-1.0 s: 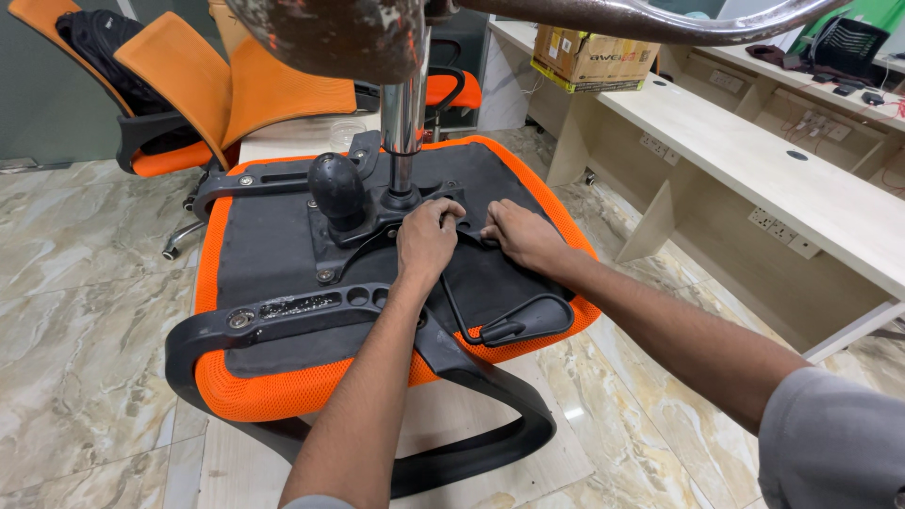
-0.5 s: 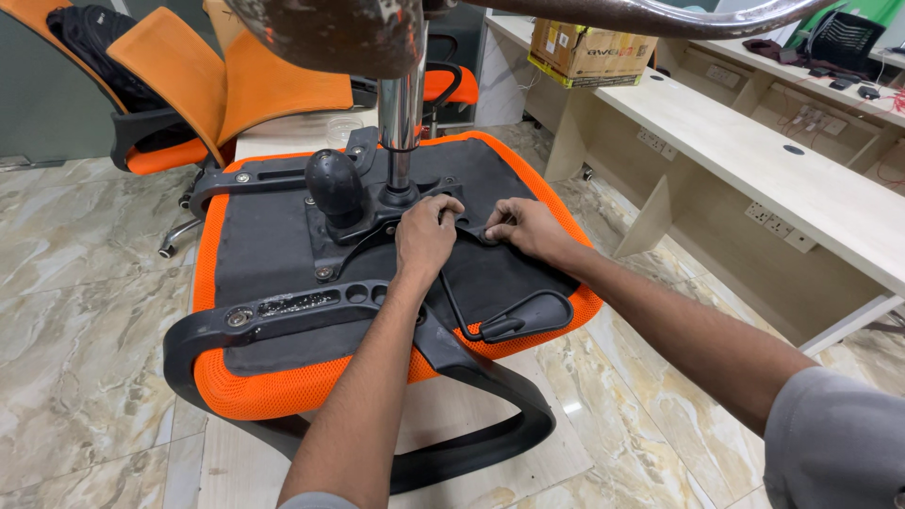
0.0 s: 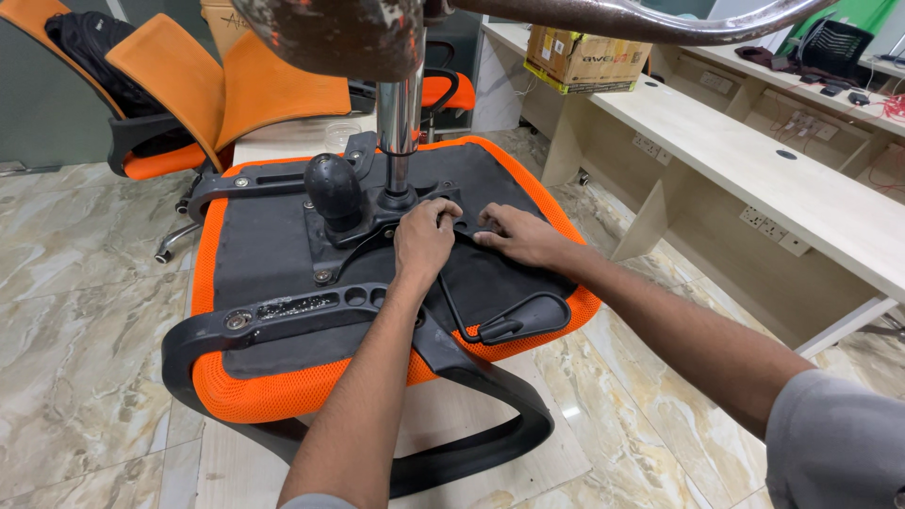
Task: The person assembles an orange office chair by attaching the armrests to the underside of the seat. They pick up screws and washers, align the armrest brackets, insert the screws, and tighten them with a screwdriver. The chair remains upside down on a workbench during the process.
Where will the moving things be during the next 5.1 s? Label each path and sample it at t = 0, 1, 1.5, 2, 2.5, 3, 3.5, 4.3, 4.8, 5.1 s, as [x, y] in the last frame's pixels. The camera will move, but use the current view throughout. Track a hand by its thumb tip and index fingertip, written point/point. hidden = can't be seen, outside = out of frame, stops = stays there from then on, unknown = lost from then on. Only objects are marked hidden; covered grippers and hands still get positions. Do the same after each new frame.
right hand: [479, 238]/[487, 227] [487, 237]/[490, 233] [486, 241]/[484, 228] [502, 242]/[491, 231] [486, 246]/[478, 224] [472, 255]/[504, 239] [486, 242]/[491, 232] [476, 237]/[492, 245] [494, 243]/[490, 235] [489, 246]/[492, 237]

